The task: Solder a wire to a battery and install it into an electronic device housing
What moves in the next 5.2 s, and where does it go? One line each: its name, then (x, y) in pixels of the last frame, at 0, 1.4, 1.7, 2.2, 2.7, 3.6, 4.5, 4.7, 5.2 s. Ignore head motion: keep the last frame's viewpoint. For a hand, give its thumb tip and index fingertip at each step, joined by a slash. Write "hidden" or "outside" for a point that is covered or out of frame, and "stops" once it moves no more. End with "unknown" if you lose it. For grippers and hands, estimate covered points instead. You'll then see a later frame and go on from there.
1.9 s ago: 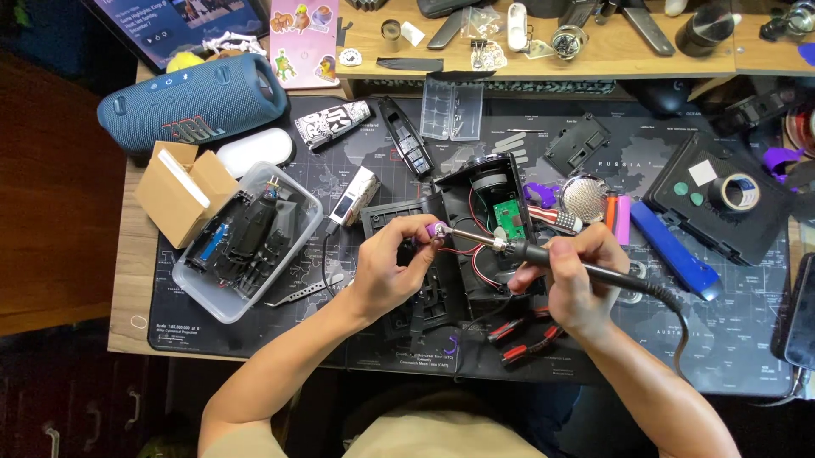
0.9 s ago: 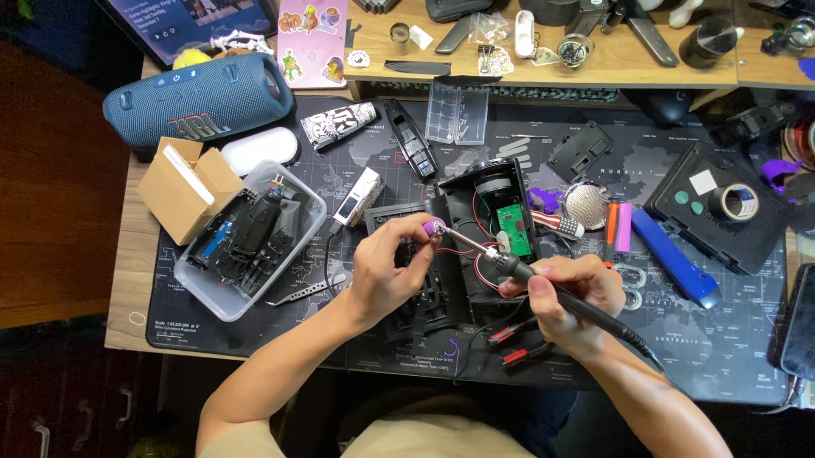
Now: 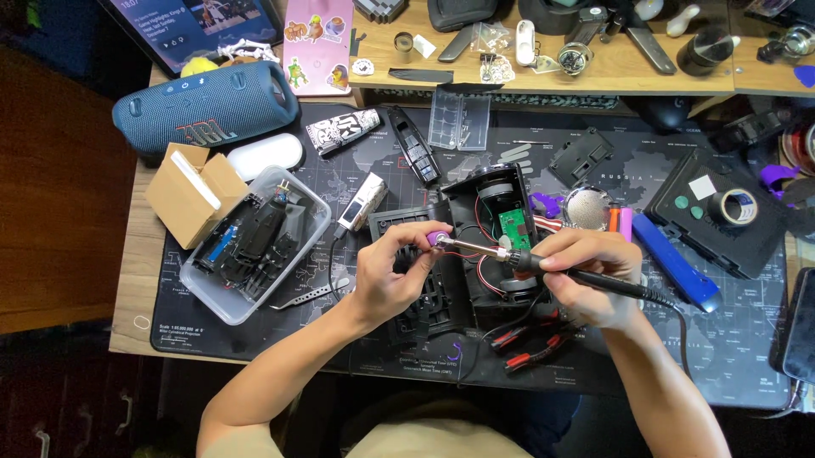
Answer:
black soldering iron: (550, 267) (554, 265) (556, 263) (566, 267) (541, 304) stops
right hand: (539, 275)/(541, 269) (548, 280)/(549, 275) (548, 277)/(548, 271) (564, 278)/(560, 269) (530, 305)/(533, 302) stops

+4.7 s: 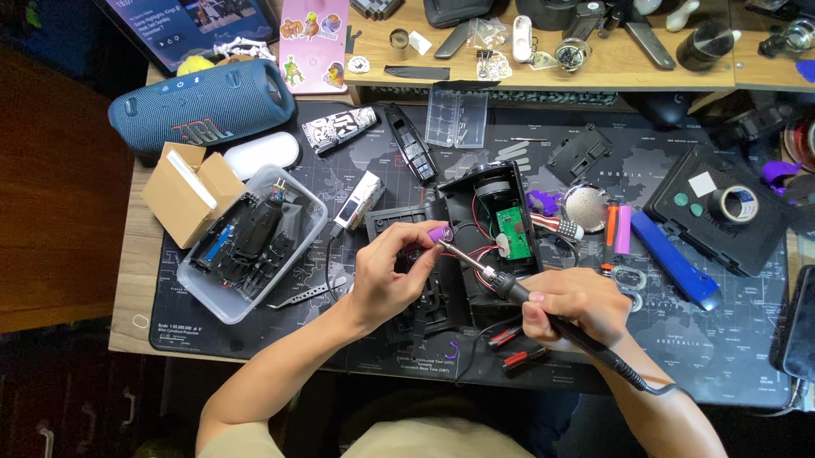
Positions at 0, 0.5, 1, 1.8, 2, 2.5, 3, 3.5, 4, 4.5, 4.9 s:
black soldering iron: (536, 303) (535, 303) (535, 304) (517, 313) stops
right hand: (524, 304)/(532, 304) (523, 305)/(531, 303) (523, 306)/(531, 304) (507, 320)/(509, 319) (505, 321)/(509, 320) (500, 334)/(509, 320) stops

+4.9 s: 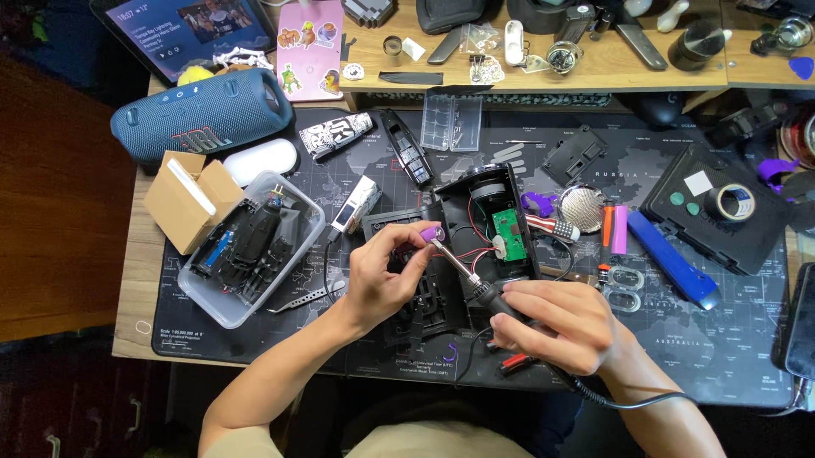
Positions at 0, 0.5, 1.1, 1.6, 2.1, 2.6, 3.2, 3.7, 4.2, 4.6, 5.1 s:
black soldering iron: (507, 313) (507, 313) (507, 313) (507, 313) (506, 314) (507, 313) (535, 307) (536, 299) (534, 297) (534, 296) (547, 291)
purple cylindrical battery: (428, 234) (428, 234) (428, 233) (427, 233) (427, 234) (427, 234) (426, 243) (417, 249) stops
left hand: (432, 248)/(424, 243) (432, 246)/(422, 243) (432, 247)/(423, 244) (432, 247)/(424, 243) (431, 247)/(423, 243) (430, 246)/(423, 244) (426, 243)/(435, 229) (441, 251)/(449, 234) (436, 247)/(448, 234) (451, 269)/(446, 233) (444, 257)/(444, 230)
right hand: (495, 337)/(504, 320) (497, 337)/(504, 320) (498, 339)/(503, 320) (497, 336)/(504, 320) (497, 336)/(505, 320) (497, 336)/(504, 320) (533, 322)/(537, 316) (530, 311)/(528, 313) (527, 311)/(526, 309) (530, 307)/(528, 306) (537, 297)/(542, 295)

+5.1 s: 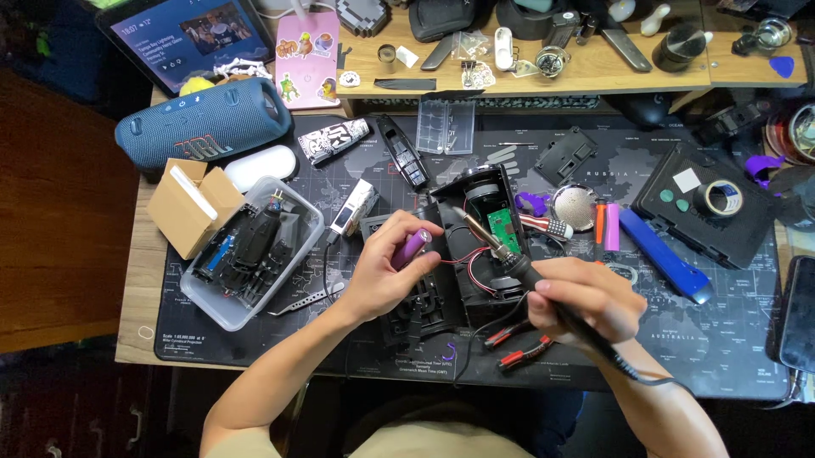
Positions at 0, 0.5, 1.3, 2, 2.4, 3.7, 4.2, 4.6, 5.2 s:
black soldering iron: (540, 285) (543, 272) (540, 272) (541, 272) (541, 273) (811, 315) outside outside outside
purple cylindrical battery: (410, 249) (425, 246) (424, 248) (425, 249) (427, 250) (423, 236) (414, 227) (422, 232) (427, 221)
left hand: (440, 255)/(440, 229) (445, 256)/(433, 230) (443, 256)/(430, 236) (444, 257)/(432, 238) (445, 258)/(432, 240) (434, 250)/(423, 228) (427, 241)/(413, 223) (436, 246)/(423, 222) (427, 241)/(424, 214)
right hand: (531, 290)/(535, 289) (547, 258)/(552, 276) (551, 256)/(552, 275) (553, 257)/(554, 275) (552, 257)/(554, 277) (809, 289)/outside outside outside outside

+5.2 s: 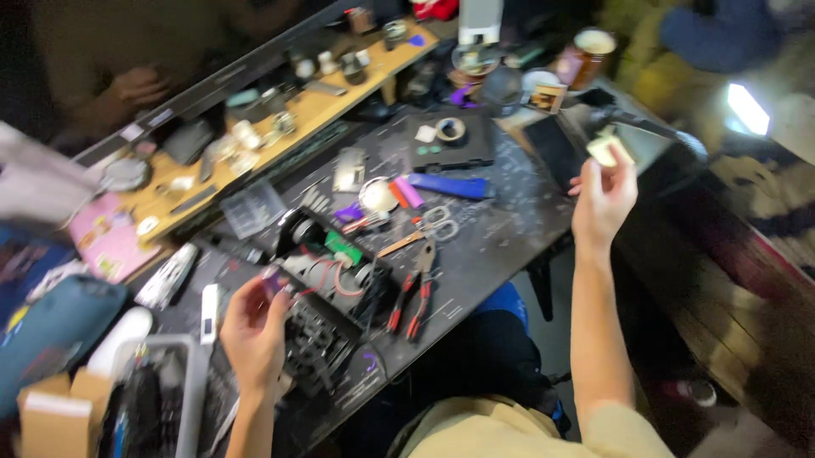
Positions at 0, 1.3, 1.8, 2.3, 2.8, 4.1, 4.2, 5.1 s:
purple cylindrical battery: (271, 281) (288, 246) (288, 253) (297, 249) (297, 258) (298, 273) stops
left hand: (282, 295)/(266, 278) (290, 272)/(267, 249) (281, 276)/(264, 256) (291, 270)/(283, 258) (293, 269)/(284, 264) (300, 279)/(292, 284) (298, 279)/(291, 283) (293, 280)/(289, 276)
right hand: (592, 165)/(607, 144) (303, 243)/(293, 235) (302, 250)/(295, 242) (306, 241)/(299, 237) (298, 263)/(289, 251) (306, 269)/(290, 266) (304, 266)/(285, 268) (298, 266)/(284, 262)

